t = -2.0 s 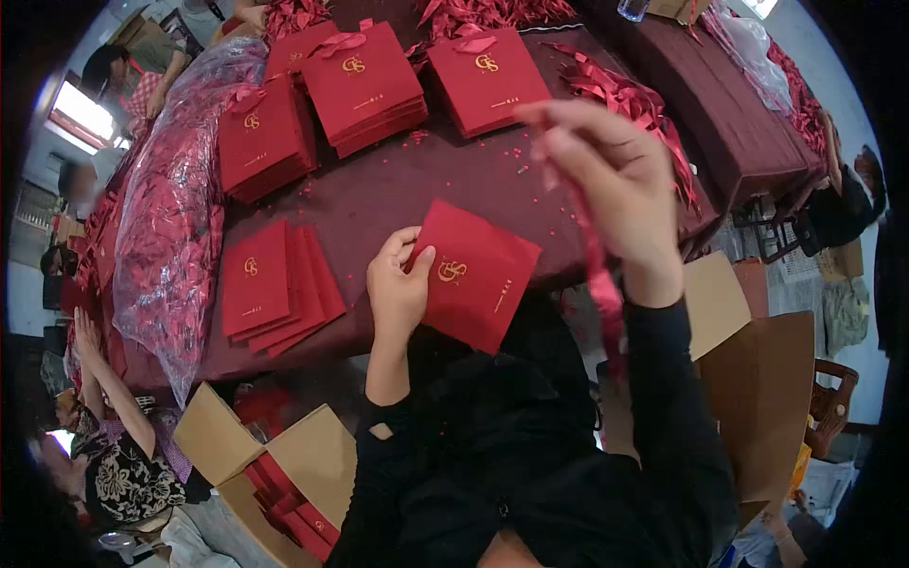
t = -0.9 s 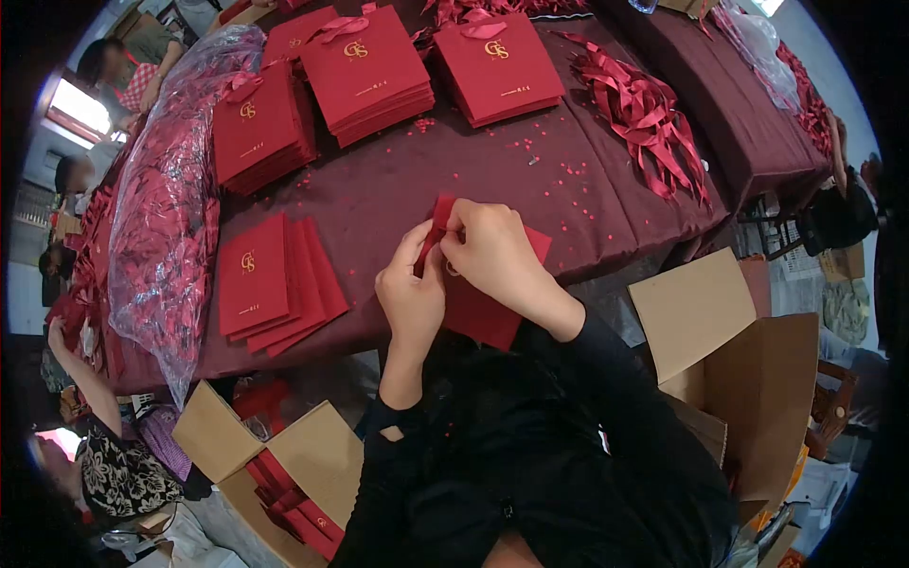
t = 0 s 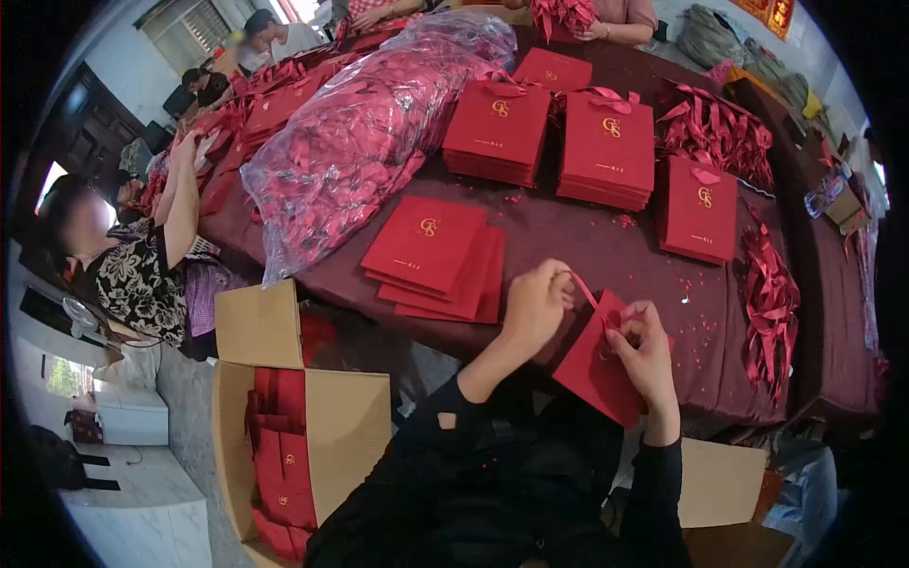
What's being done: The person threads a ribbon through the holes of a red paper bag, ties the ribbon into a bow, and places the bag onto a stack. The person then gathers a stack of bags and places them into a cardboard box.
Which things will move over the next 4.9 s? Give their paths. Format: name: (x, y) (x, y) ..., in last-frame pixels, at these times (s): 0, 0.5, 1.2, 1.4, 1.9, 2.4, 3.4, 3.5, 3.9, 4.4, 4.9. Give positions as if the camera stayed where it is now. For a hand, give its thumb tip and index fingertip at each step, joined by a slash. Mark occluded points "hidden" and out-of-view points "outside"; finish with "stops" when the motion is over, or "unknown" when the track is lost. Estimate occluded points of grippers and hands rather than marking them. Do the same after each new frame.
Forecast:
red paper bag with gold logo: (608, 361) (616, 363) (615, 339) (621, 341) (627, 340) (624, 341) (630, 350) (626, 351) (647, 356) (648, 358) (669, 381)
red satin ribbon: (596, 304) (604, 313) (635, 365) (642, 330) (617, 345) (618, 337) (623, 335) (623, 328) (626, 338) (608, 334) (594, 352)
left hand: (569, 282)/(572, 280) (579, 366)/(576, 329) (571, 340)/(562, 318) (567, 339)/(564, 325) (563, 340)/(568, 328) (562, 343)/(567, 329) (566, 355)/(574, 345) (563, 351)/(571, 342) (553, 319)/(553, 318) (550, 307)/(561, 301) (537, 311)/(543, 309)
right hand: (612, 329)/(626, 317) (609, 328)/(623, 314) (626, 466)/(605, 464) (627, 363)/(610, 361) (588, 351)/(594, 353) (584, 346)/(588, 346) (579, 381)/(605, 350) (584, 394)/(611, 356) (623, 400)/(637, 355) (629, 402)/(640, 360) (686, 415)/(684, 387)

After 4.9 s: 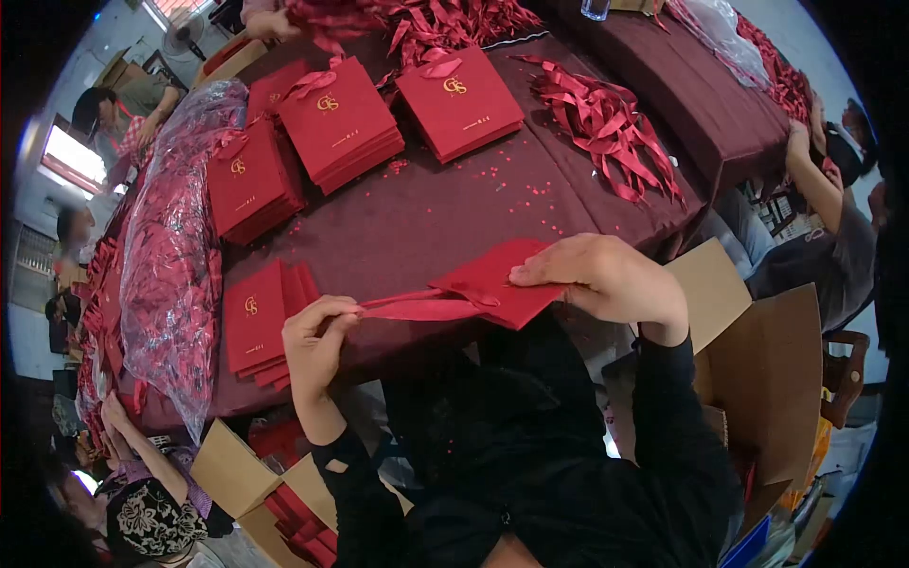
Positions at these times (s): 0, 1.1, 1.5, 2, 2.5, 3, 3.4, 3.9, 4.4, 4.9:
red paper bag with gold logo: (504, 281) (466, 263) (464, 276) (459, 282) (461, 283) (461, 286) (461, 284) (455, 293) stops
red satin ribbon: (426, 305) (380, 243) (371, 251) (364, 258) (365, 258) (364, 258) (365, 258) (361, 259) (363, 261) (355, 265)
red satin ribbon: hidden hidden (579, 103) (602, 56) (565, 111) (480, 240) (564, 213) (430, 260) (434, 260) (415, 250)
left hand: (347, 314)/(349, 308) (433, 262)/(407, 243) (430, 273)/(407, 252) (426, 279)/(404, 261) (416, 262)/(408, 257) (416, 263)/(408, 257) (411, 264)/(405, 253) (410, 266)/(407, 253) (415, 266)/(411, 247) (408, 265)/(404, 244)
right hand: (552, 296)/(524, 276) (570, 100)/(594, 101) (580, 102)/(590, 97) (598, 34)/(606, 34) unknown

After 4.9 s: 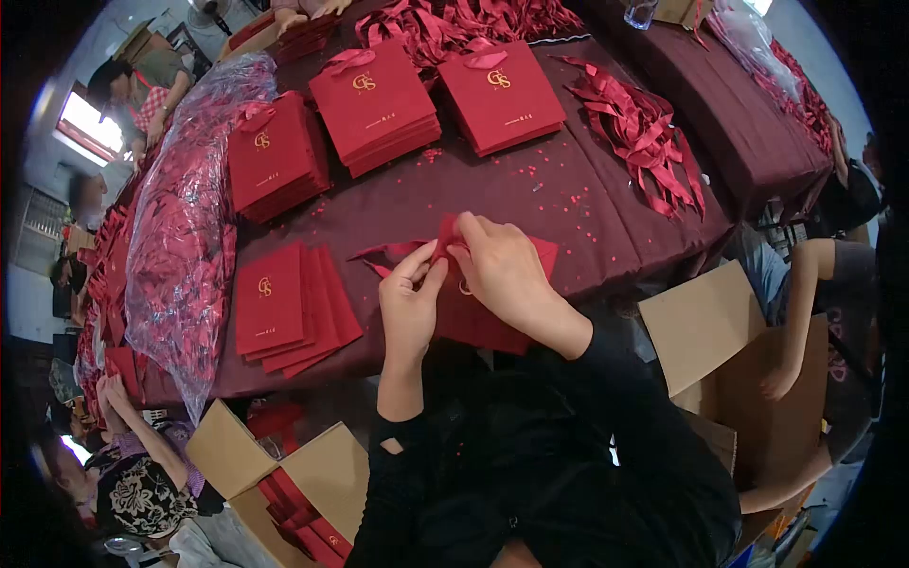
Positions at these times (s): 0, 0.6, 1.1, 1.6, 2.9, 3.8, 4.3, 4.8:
red paper bag with gold logo: (483, 291) (487, 304) (477, 305) (471, 306) (488, 279) stops
red satin ribbon: (384, 254) (375, 267) (390, 232) (391, 294) (394, 284) (390, 296) stops
red satin ribbon: (450, 244) (468, 267) (461, 267) (436, 258) (482, 265) (480, 270) (475, 272) (486, 265)
left hand: (439, 259)/(437, 237) (435, 269)/(440, 259) (422, 260)/(424, 252) (352, 239)/(350, 234) (427, 306)/(417, 297) (432, 308)/(428, 300) stops
right hand: (461, 249)/(469, 242) (455, 270)/(466, 265) (462, 278)/(468, 266) (457, 282)/(468, 274) (475, 304)/(464, 308) (457, 312)/(464, 303) stops

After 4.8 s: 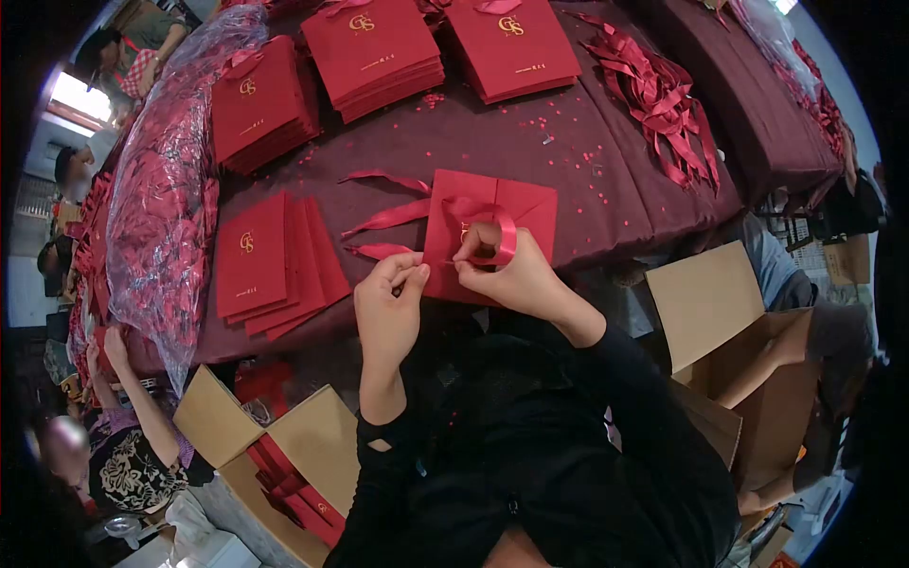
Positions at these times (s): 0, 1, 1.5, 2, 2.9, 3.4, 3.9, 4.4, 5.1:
red paper bag with gold logo: (490, 239) (506, 228) (510, 228) (610, 182) (516, 38) stops
red paper bag with gold logo: (251, 254) (251, 254) (251, 254) (251, 254) (283, 248) (464, 225) (466, 248) (462, 258) (467, 262)
red satin ribbon: (378, 251) (404, 254) (407, 172) (544, 172) outside stops
red satin ribbon: (490, 219) (484, 226) (461, 229) (500, 177) hidden hidden hidden hidden hidden
red satin ribbon: hidden hidden hidden hidden hidden (619, 37) (675, 5) (515, 150) (582, 148)
left hand: (424, 265)/(421, 258) (437, 275)/(442, 255) (352, 256)/(348, 250) (374, 244)/(364, 224) (322, 290)/(291, 270) (510, 275)/(490, 256) (452, 217)/(406, 188) (431, 221)/(409, 197) (412, 228)/(407, 217)
right hand: (458, 271)/(464, 262) (472, 263)/(475, 252) (467, 291)/(486, 232) (601, 125)/(605, 108) (540, 14)/(569, 12) (612, 41)/(626, 46) (682, 4)/(677, 3) (537, 147)/(551, 139) (486, 167)/(483, 155)

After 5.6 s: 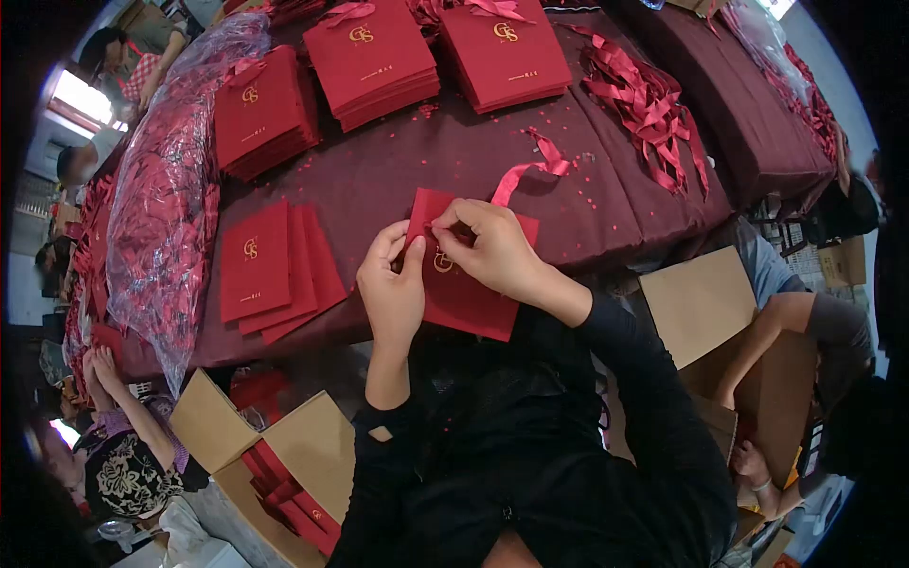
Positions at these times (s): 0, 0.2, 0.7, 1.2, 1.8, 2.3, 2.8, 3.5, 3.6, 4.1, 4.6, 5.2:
red paper bag with gold logo: (469, 273) (471, 275) (471, 274) (478, 265) (475, 264) (478, 245) (475, 245) (473, 240) (472, 241) (474, 241) (483, 238) (491, 228)
red satin ribbon: (523, 170) (520, 172) (518, 176) (548, 191) (459, 231) (484, 219) (494, 194) (476, 243) (474, 241) (465, 224) (463, 226) (451, 227)
left hand: (416, 236)/(412, 222) (420, 239)/(415, 222) (412, 242)/(411, 221) (416, 234)/(421, 213) (340, 224)/(337, 216) (456, 278)/(444, 245) (443, 273)/(403, 246) (416, 282)/(405, 269) (416, 282)/(405, 269) (418, 287)/(410, 266) (434, 289)/(434, 270) (367, 274)/(366, 266)
right hand: (440, 237)/(443, 231) (439, 240)/(444, 232) (428, 232)/(436, 227) (439, 227)/(449, 222) (446, 239)/(474, 229) (516, 239)/(524, 225) (493, 250)/(472, 266) (437, 287)/(442, 278) (435, 286)/(441, 277) (436, 278)/(440, 269) (459, 279)/(466, 261) (464, 275)/(483, 234)

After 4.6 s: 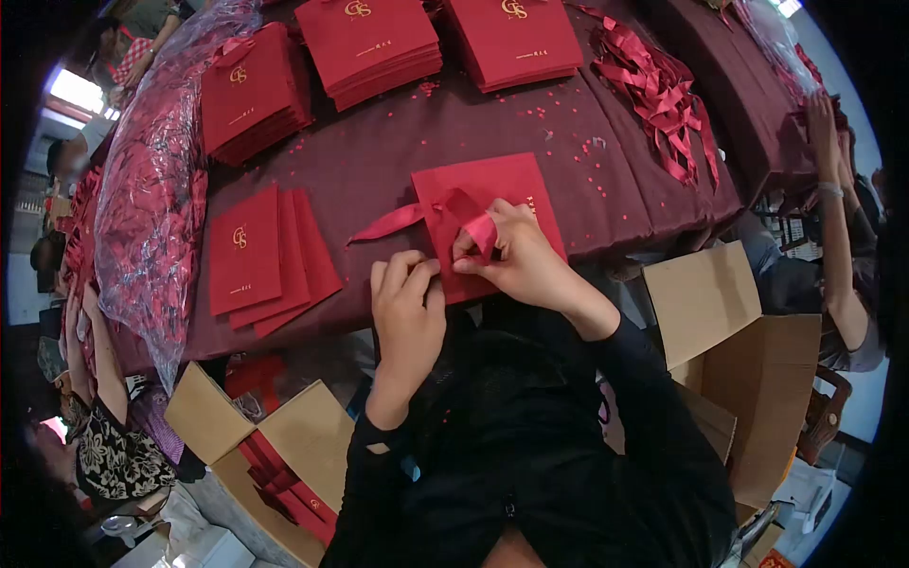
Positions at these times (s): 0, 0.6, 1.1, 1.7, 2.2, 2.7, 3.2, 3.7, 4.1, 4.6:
red paper bag with gold logo: (487, 226) (496, 216) (499, 225) (458, 207) (452, 215) (450, 231) (459, 246) (459, 248) stops
red satin ribbon: (466, 213) (453, 214) (440, 236) (347, 207) (332, 206) (323, 231) (337, 231) (340, 228) (344, 229) (324, 237)
red satin ribbon: hidden hidden hidden (626, 76) (571, 160) (609, 145) (538, 168) (523, 159) (518, 157) (525, 152)
left hand: (434, 280)/(435, 260) (363, 264)/(362, 255) (336, 276)/(336, 267) (312, 233)/(288, 197) (417, 211)/(377, 179) (404, 223)/(381, 204) (402, 225)/(391, 205) (406, 231)/(395, 205) (403, 229)/(395, 205) (395, 221)/(399, 207)
right hand: (461, 270)/(469, 251) (467, 266)/(488, 223) (516, 269)/(490, 227) (614, 99)/(623, 95) (604, 159)/(600, 143) (542, 210)/(528, 181) (425, 215)/(424, 208) (419, 215)/(423, 208) (419, 206)/(425, 201) (430, 215)/(432, 205)

